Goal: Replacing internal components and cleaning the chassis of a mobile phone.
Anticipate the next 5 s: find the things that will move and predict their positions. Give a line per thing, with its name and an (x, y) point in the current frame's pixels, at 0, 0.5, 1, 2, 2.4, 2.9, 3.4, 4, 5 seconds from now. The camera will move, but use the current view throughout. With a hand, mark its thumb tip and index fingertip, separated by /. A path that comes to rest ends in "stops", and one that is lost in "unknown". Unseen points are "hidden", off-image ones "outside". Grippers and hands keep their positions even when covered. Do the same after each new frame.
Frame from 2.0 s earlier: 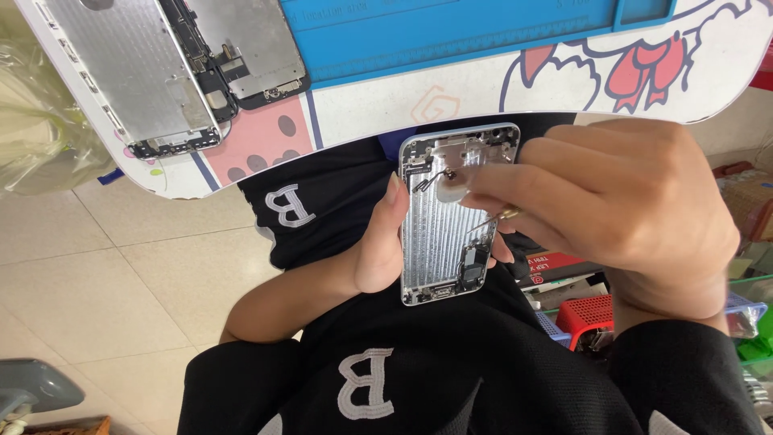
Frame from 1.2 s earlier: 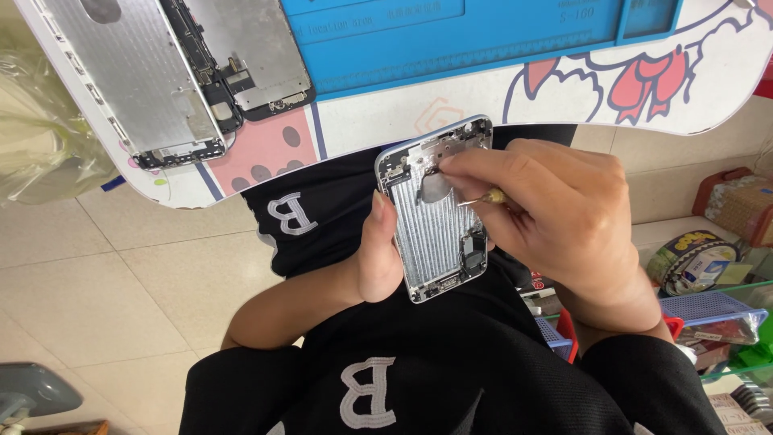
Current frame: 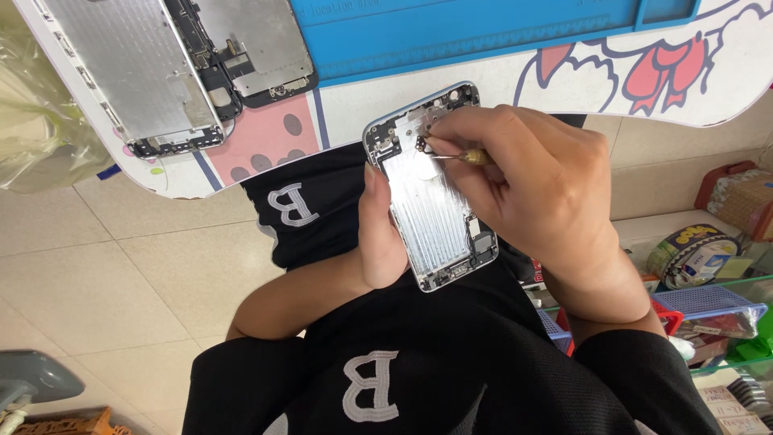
silver phone rear housing: (435, 190) (436, 189) (438, 194) (446, 193) (436, 164) (434, 175) (438, 173) (438, 164) (459, 64)
brass precision screwdriver: (473, 157) (466, 168) (471, 157) (534, 110) (509, 152) (519, 166) (524, 163) (524, 156) outside
small black flex cable: (423, 143) (425, 148) (430, 148) (419, 133) (410, 98) (400, 118) (406, 109) (406, 95) (429, 1)
left hand: (362, 169)/(455, 148) (365, 163)/(460, 155) (361, 164)/(477, 183) (369, 156)/(492, 147) (364, 128)/(420, 113) (370, 117)/(393, 59) (383, 103)/(398, 52) (378, 88)/(394, 39) outside
right hand: (435, 144)/(451, 129) (440, 153)/(445, 133) (450, 151)/(459, 130) (476, 123)/(509, 109) (485, 179)/(496, 175) (483, 193)/(506, 187) (489, 190)/(511, 189) (523, 165)/(504, 171) outside

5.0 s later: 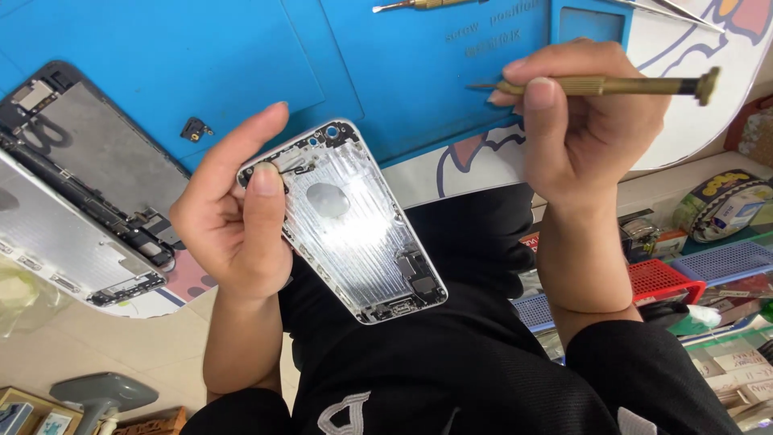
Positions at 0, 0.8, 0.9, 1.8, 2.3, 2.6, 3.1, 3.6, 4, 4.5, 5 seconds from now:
brass precision screwdriver: (592, 86) (585, 75) (586, 75) (539, 110) (514, 109) (500, 107) (508, 115) (494, 107) (495, 116) (489, 107) (482, 98)
right hand: (538, 79)/(529, 75) (525, 57)/(521, 66) (524, 55)/(521, 64) (505, 81)/(505, 65) (494, 98)/(517, 83) (483, 96)/(501, 89) (492, 101)/(509, 93) (473, 91)/(491, 95) (489, 108)/(500, 101) (471, 97)/(423, 62) (489, 109)/(479, 69)

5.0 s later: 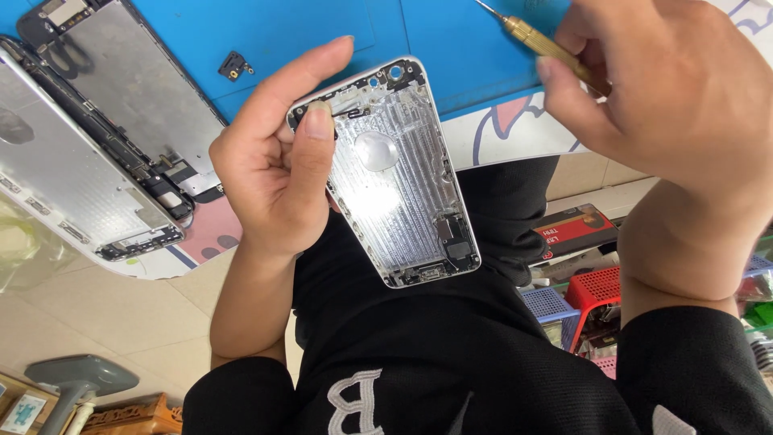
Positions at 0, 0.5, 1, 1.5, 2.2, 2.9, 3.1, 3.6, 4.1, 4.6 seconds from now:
brass precision screwdriver: (550, 48) (614, 42) outside outside outside (539, 80) (533, 74) (581, 71) (588, 81) (547, 95)
right hand: (553, 62)/(554, 13) (552, 91)/(566, 32) outside outside outside (504, 70)/(488, 30) (542, 72)/(507, 29) (559, 72)/(545, 53) (559, 62)/(568, 43) (505, 142)/(528, 72)

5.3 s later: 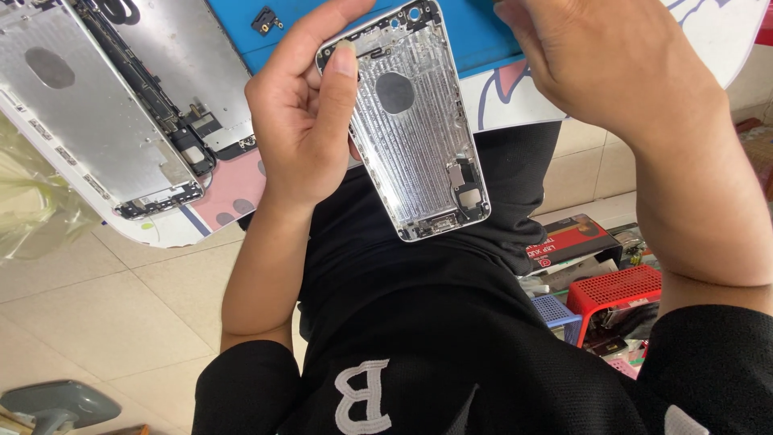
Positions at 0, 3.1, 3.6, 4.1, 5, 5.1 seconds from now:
brass precision screwdriver: hidden hidden hidden hidden outside (582, 3)
left hand: (347, 54)/(354, 5) (351, 55)/(357, 20) (353, 55)/(362, 24) (353, 46)/(359, 1) (358, 55)/(362, 18) (358, 56)/(363, 19)

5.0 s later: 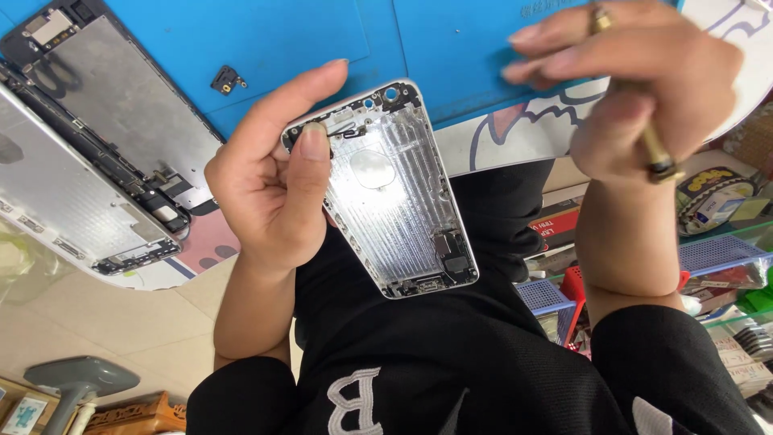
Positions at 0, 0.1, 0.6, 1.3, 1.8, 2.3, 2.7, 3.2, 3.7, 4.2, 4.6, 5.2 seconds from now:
silver phone rear housing: (385, 190) (386, 191) (379, 193) (380, 192) (379, 194) (379, 192) (378, 192) (378, 189) (388, 188) (386, 169) (385, 155) (387, 157)
brass precision screwdriver: (630, 97) (571, 93) (537, 91) (587, 89) (584, 58) (578, 59) (579, 57) (581, 55) (595, 51) (478, 106) (474, 103) (469, 113)
small black flex cable: (347, 133) (348, 134) (344, 139) (342, 139) (345, 143) (345, 142) (342, 141) (342, 139) (363, 125) (364, 105) (364, 95) (364, 97)
left hand: (316, 130)/(319, 86) (316, 131)/(320, 86) (312, 138)/(316, 90) (311, 137)/(316, 95) (313, 138)/(319, 98) (313, 138)/(318, 96) (310, 137)/(315, 95) (310, 136)/(315, 95) (330, 120)/(339, 64) (335, 108)/(342, 47) (328, 95)/(339, 41) (328, 92)/(343, 41)
right hand: (616, 123)/(573, 32) (543, 161)/(519, 66) (477, 161)/(481, 82) (629, 123)/(561, 52) (526, 56)/(526, 40) (520, 58)/(522, 44) (525, 58)/(520, 42) (516, 54)/(519, 43) (541, 67)/(542, 43) (401, 99)/(410, 78) (401, 105)/(390, 82) (403, 110)/(390, 93)

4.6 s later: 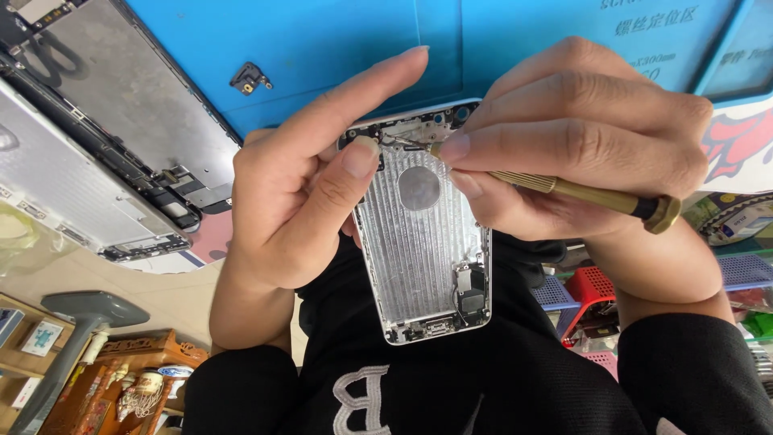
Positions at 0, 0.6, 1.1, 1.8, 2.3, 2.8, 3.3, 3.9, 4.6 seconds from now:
silver phone rear housing: (424, 221) (425, 223) (424, 220) (421, 224) (414, 238) (419, 189) (407, 176) (412, 230) (415, 184)
brass precision screwdriver: (543, 184) (534, 190) (527, 188) (608, 179) (606, 166) (640, 179) (622, 197) (661, 219) (619, 220)
small black flex cable: (406, 146) (406, 147) (403, 142) (402, 149) (395, 163) hidden hidden hidden (386, 104)
left hand: (363, 146)/(382, 74) (365, 141)/(388, 71) (363, 138)/(386, 70) (357, 145)/(382, 75) (352, 152)/(382, 88) (351, 86)/(339, 115) (326, 92)/(316, 114) (456, 223)/(442, 222) (493, 236)/(466, 229)
right hand: (449, 161)/(443, 143) (450, 164)/(439, 152) (450, 164)/(436, 152) (516, 161)/(534, 133) (559, 130)/(572, 108) (588, 145)/(608, 123) (573, 161)/(583, 162) (608, 194)/(598, 176) (564, 213)/(559, 188)

